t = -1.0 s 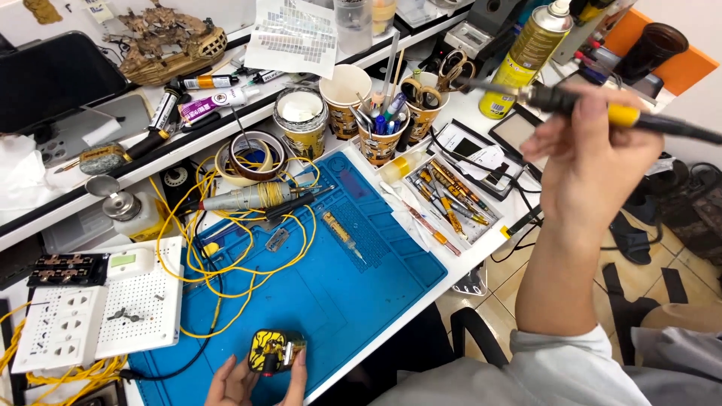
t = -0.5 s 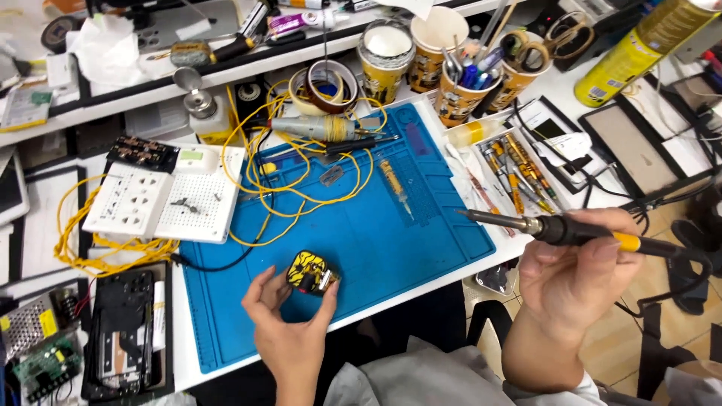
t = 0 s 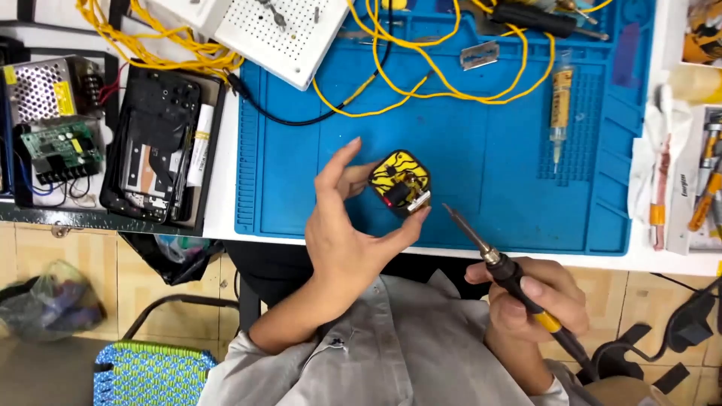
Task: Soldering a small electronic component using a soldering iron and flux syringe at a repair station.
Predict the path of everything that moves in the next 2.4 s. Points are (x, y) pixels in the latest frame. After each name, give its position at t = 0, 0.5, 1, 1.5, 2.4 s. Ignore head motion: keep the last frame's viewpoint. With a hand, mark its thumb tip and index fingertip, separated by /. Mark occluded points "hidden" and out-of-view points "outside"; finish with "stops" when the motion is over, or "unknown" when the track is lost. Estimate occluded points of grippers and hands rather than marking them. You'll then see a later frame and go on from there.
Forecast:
black and yellow soldering iron: (508, 274) (514, 295) (497, 278) (511, 267) hidden
left hand: (424, 212)/(354, 144) (428, 213)/(352, 154) (430, 212)/(355, 153) (418, 211)/(343, 160) (418, 214)/(362, 153)
right hand: (517, 308)/(534, 278) (512, 312)/(527, 305) (514, 289)/(492, 269) (529, 276)/(493, 250) outside

